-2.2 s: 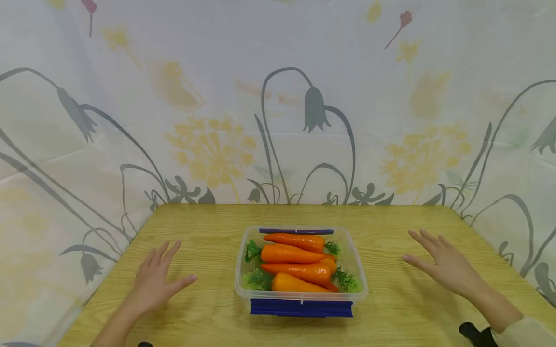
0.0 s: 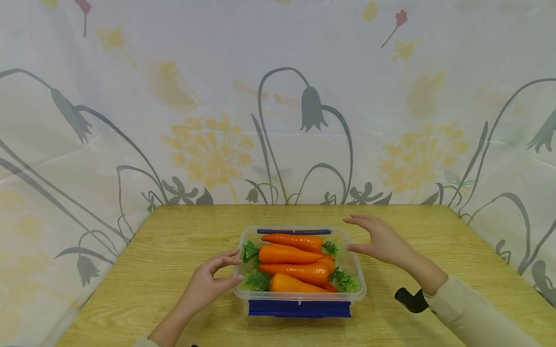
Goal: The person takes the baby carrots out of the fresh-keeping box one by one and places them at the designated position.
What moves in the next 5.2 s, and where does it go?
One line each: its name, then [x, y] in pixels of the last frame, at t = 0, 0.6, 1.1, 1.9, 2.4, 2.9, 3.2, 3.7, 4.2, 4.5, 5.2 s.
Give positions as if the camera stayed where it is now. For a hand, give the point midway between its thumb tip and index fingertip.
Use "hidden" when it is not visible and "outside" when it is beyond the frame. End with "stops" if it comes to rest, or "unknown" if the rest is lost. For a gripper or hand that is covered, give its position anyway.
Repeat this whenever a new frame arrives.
orange carrot with broad dark green leaves: [288, 254] [288, 254] [288, 254] [286, 256] [285, 256] [291, 251] [299, 249] [316, 242] [335, 232] [342, 230] [356, 233]
right hand: [347, 232] [329, 233] [311, 238] [288, 257] [288, 254] [295, 247] [304, 246] [320, 239] [338, 231] [345, 229] [360, 229]

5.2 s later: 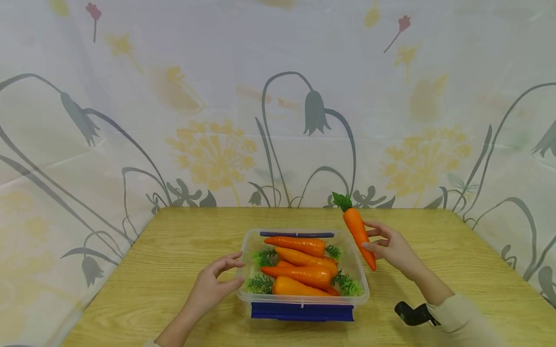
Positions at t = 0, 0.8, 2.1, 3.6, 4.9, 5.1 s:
orange carrot with broad dark green leaves: [359, 236] [361, 247] stops
right hand: [363, 232] [366, 243] [372, 240] [346, 213] [304, 253] [306, 264]

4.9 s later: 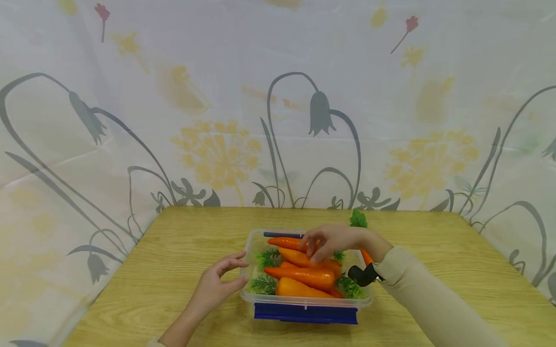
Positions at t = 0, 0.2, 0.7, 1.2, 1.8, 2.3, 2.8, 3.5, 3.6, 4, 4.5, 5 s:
glossy orange carrot with feathery leaves: [304, 276] [304, 276] [305, 276] [304, 277] [304, 276] [304, 275] [310, 256] [333, 238] [336, 236] [348, 232] [361, 229] [373, 235]
right hand: [308, 254] [310, 266] [312, 273] [310, 275] [309, 275] [308, 274] [317, 256] [335, 240] [338, 237] [351, 233] [367, 229] [379, 233]

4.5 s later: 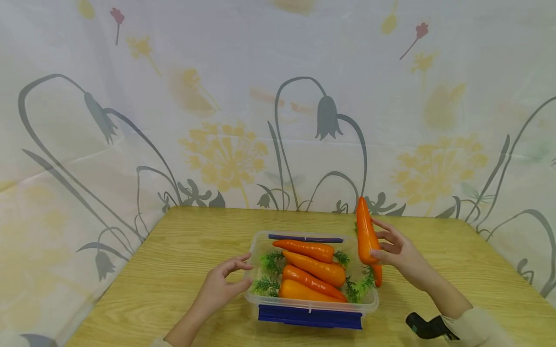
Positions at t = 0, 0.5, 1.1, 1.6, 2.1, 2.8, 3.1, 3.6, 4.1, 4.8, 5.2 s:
glossy orange carrot with feathery leaves: [367, 233] [376, 238] [385, 246] [386, 254] [388, 258] [395, 257] stops
right hand: [373, 233] [384, 237] [392, 246] [393, 254] [390, 257] [397, 249] [394, 242] [381, 233] [368, 229] [345, 230] [329, 237]

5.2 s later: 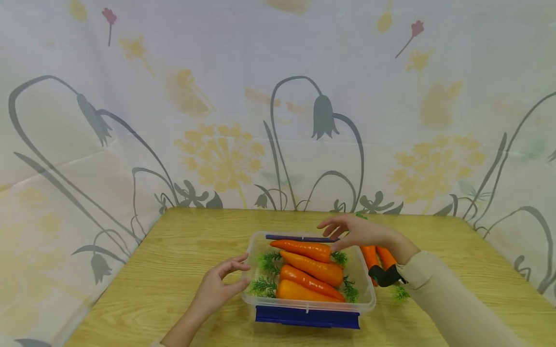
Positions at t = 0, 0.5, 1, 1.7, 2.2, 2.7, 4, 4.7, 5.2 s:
glossy orange carrot with feathery leaves: [304, 250] [304, 250] [301, 250] [302, 250] [305, 245] [322, 237] [380, 233] [399, 244] [405, 253]
right hand: [326, 237] [316, 247] [313, 251] [306, 252] [313, 249] [329, 241] [381, 235] [401, 247] [408, 254]

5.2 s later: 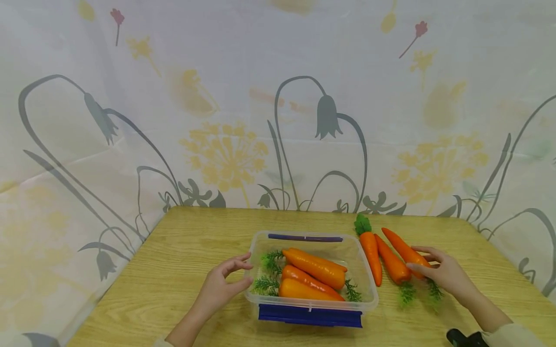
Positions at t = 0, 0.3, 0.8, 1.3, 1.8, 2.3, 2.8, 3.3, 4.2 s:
glossy orange carrot with feathery leaves: [407, 254] [405, 258] [404, 262] [408, 265] stops
right hand: [411, 255] [408, 260] [408, 263] [409, 250] [393, 237] [374, 230] [353, 230] [331, 236] [311, 265]

